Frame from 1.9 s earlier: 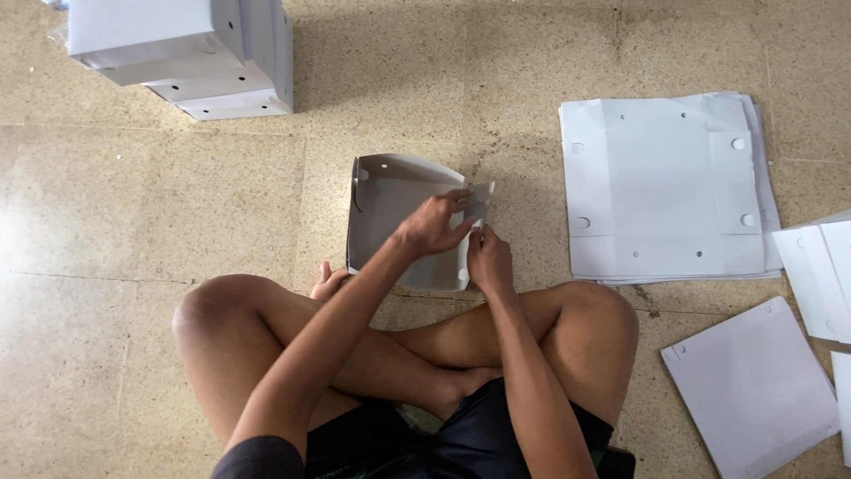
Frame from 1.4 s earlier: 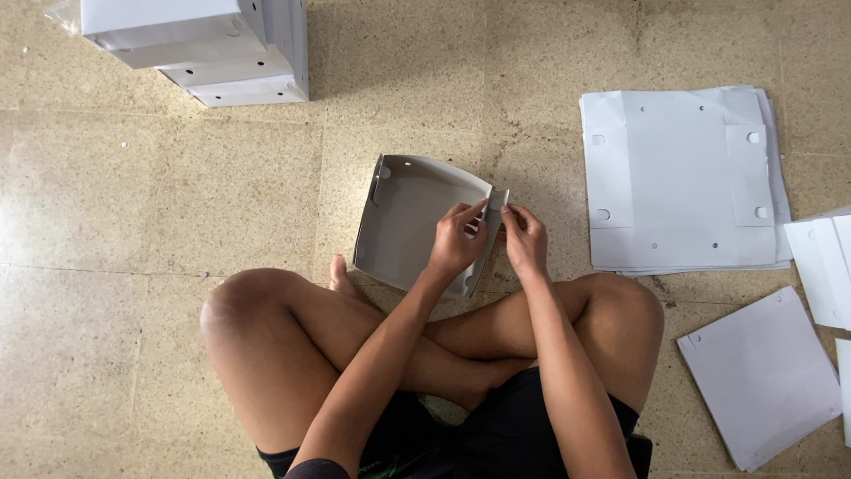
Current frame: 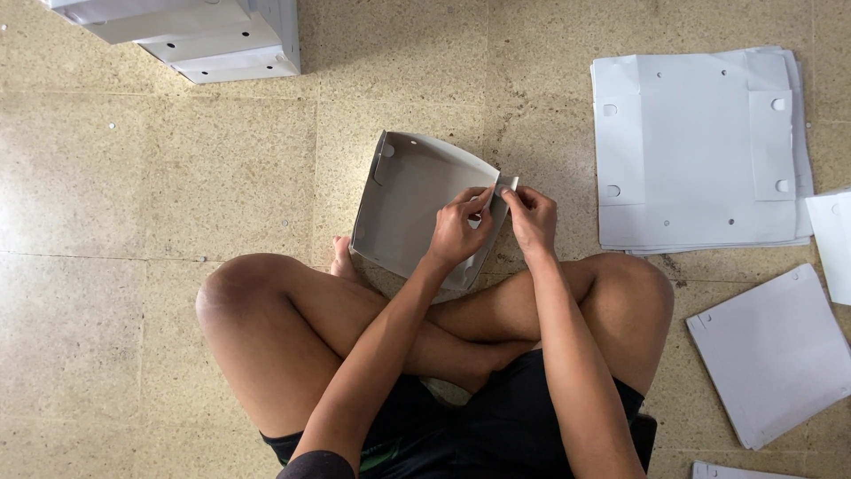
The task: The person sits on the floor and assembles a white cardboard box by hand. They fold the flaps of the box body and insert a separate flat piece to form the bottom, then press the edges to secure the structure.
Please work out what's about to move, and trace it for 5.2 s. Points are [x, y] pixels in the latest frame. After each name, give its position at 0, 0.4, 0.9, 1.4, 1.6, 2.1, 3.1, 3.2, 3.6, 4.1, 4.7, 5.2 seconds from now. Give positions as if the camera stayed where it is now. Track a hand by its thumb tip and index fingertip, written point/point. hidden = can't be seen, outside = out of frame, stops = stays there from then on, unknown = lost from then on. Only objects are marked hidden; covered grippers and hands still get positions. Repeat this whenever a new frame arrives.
deep white cardboard box body: [425, 213] [429, 213] [424, 217] [421, 216] [422, 216] [429, 219] [444, 213] [446, 214] [438, 221] [438, 206] [434, 177] [415, 165]
left hand: [487, 213]/[493, 183] [490, 214]/[494, 188] [486, 195]/[492, 190] [486, 189]/[485, 175] [489, 191]/[493, 180] [472, 181]/[476, 174] [390, 173]/[395, 131] [390, 171]/[408, 144] [397, 169]/[403, 156] [399, 284]/[360, 215] [386, 244]/[362, 209] [349, 243]/[316, 186]
right hand: [502, 189]/[501, 194] [501, 188]/[500, 194] [498, 196]/[496, 200] [502, 192]/[507, 185] [499, 194]/[517, 175] [503, 196]/[506, 176] [501, 183]/[492, 159] [500, 181]/[491, 159] [492, 174]/[487, 173] [464, 283]/[499, 204] [462, 253]/[500, 195] [450, 237]/[444, 224]

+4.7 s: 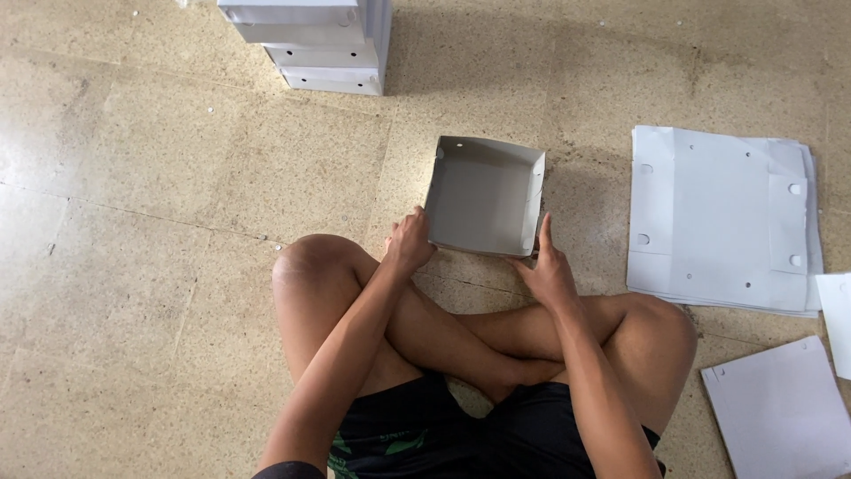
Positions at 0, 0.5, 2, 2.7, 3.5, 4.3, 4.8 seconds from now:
deep white cardboard box body: [485, 197] [472, 184] [359, 156] stops
shallow white cardboard lid piece: hidden hidden hidden hidden [741, 419] [726, 210] [565, 198]
pile of small white cardboard sheets: [778, 415] [778, 415] [778, 415] [808, 423] [808, 426] [782, 423] [782, 423]
left hand: [434, 248]/[417, 214] [404, 240]/[386, 185] [718, 404]/[769, 406] [790, 397]/[807, 404] [699, 419]/[745, 419] [549, 191]/[570, 184] [476, 206]/[464, 200]
right hand: [509, 263]/[552, 217] [498, 248]/[495, 236] [740, 422]/[779, 417] [781, 466]/[802, 428] [825, 466]/[845, 430] [774, 284]/[776, 300] [607, 241]/[605, 245]

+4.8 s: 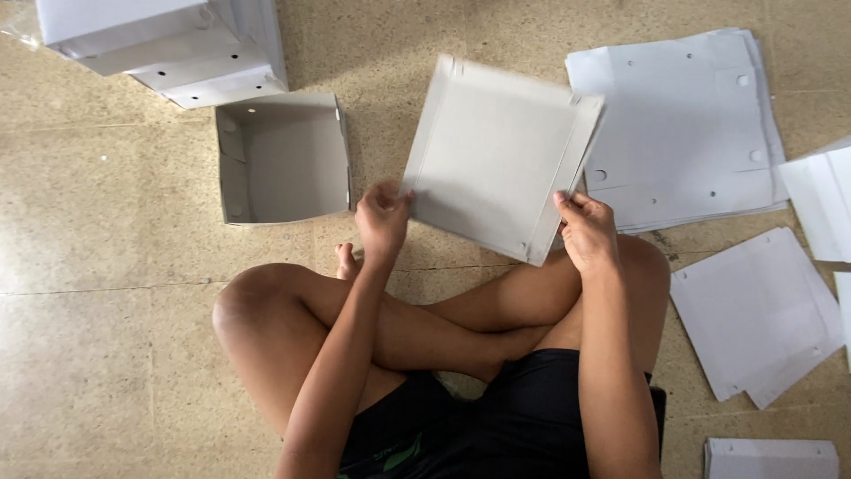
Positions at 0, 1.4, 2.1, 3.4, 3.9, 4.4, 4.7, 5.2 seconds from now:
shallow white cardboard lid piece: [501, 160] [421, 166] [493, 156] [430, 201] [417, 218] stops
left hand: [411, 193]/[397, 188] [411, 206]/[412, 213] [481, 244]/[487, 228] [496, 221]/[499, 211] [499, 210]/[496, 204] [489, 206]/[492, 202] [489, 203]/[493, 199] [492, 199]/[496, 196]
right hand: [556, 194]/[555, 198] [702, 336]/[731, 326] [543, 201]/[534, 211] [514, 204]/[515, 194] [510, 213]/[496, 198] [502, 208]/[507, 195] [503, 204]/[505, 194] [504, 200]/[505, 188]

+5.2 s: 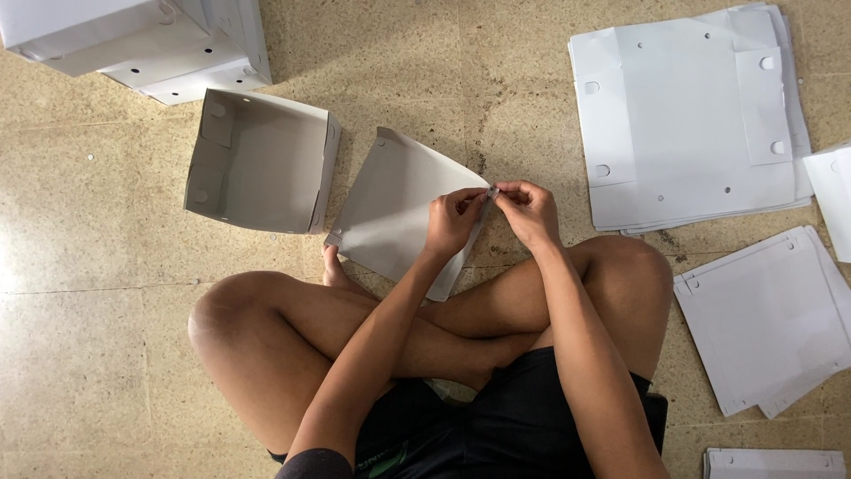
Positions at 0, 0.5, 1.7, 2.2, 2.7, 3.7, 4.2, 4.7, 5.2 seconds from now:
shallow white cardboard lid piece: [407, 213] [408, 213] [403, 215] [406, 213] [437, 194] [412, 166] [405, 172] stops
left hand: [482, 196]/[486, 193] [485, 199]/[488, 196] [484, 204]/[484, 194] [481, 211]/[491, 209] [451, 286]/[452, 262] [458, 235]/[456, 240] [462, 221]/[463, 223] stops
right hand: [495, 197]/[497, 184] [493, 198]/[497, 187] [490, 206]/[492, 190] [491, 202]/[499, 193] [508, 196]/[525, 190] [471, 228]/[474, 221] [465, 231]/[466, 214] [462, 230]/[466, 209] [462, 227]/[467, 207]

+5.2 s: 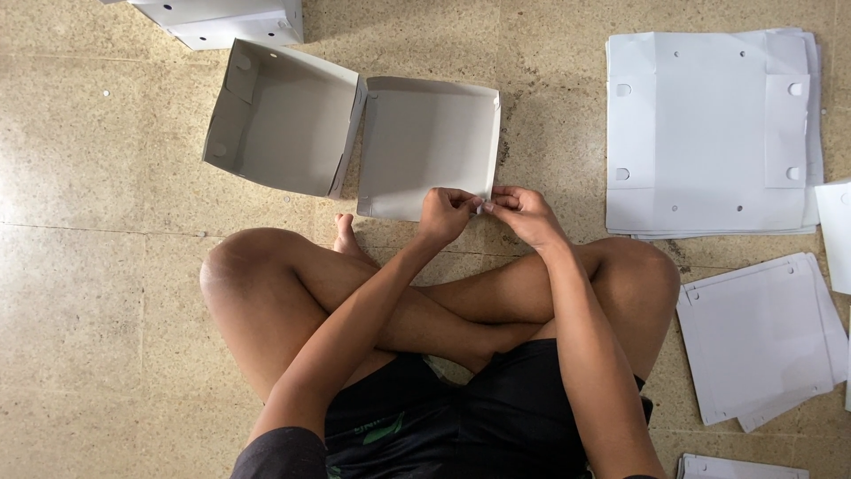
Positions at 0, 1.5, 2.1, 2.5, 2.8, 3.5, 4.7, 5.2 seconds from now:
shallow white cardboard lid piece: [429, 149] [430, 156] [433, 155] [431, 155] [432, 155] [424, 158] [427, 166] [479, 147]
left hand: [479, 202]/[479, 204] [482, 214]/[483, 206] [486, 211]/[489, 202] [490, 209]/[486, 199] [485, 207]/[486, 200] [484, 205]/[486, 199] [479, 214]/[481, 202] [430, 265]/[457, 198]
right hand: [482, 208]/[488, 190] [488, 216]/[495, 204] [491, 208]/[499, 195] [488, 209]/[497, 194] [490, 208]/[499, 196] [491, 210]/[498, 194] [481, 211]/[491, 207] [547, 188]/[552, 185]

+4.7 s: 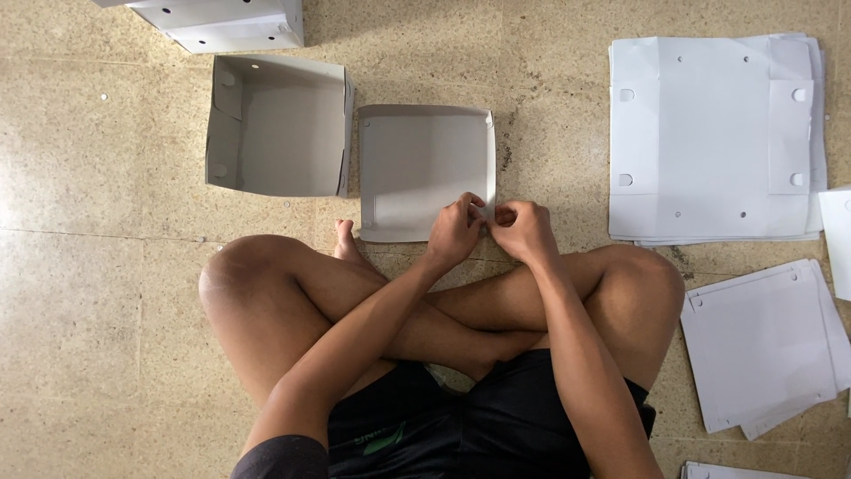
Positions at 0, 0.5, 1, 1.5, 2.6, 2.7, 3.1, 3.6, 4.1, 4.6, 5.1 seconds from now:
shallow white cardboard lid piece: [427, 173] [480, 154] [487, 148] [479, 148] [454, 151] [454, 151] [440, 170] [434, 181] [433, 178] [428, 179] [423, 184]
left hand: [480, 221]/[481, 209] [430, 272]/[457, 204] [435, 232]/[458, 193] [445, 227]/[467, 210] [475, 226]/[479, 215] [476, 220]/[476, 218] [503, 204]/[495, 211] [478, 189]/[488, 136] [505, 198]/[497, 160] [508, 200]/[504, 181] [505, 193]/[503, 180]
right hand: [482, 218]/[491, 214] [548, 195]/[553, 192] [525, 198]/[538, 206] [504, 203]/[500, 210] [504, 214]/[509, 212] [493, 216]/[503, 212] [515, 197]/[519, 197] [515, 199]/[507, 180] [520, 203]/[504, 189] [520, 195]/[506, 188] [514, 195]/[505, 187]

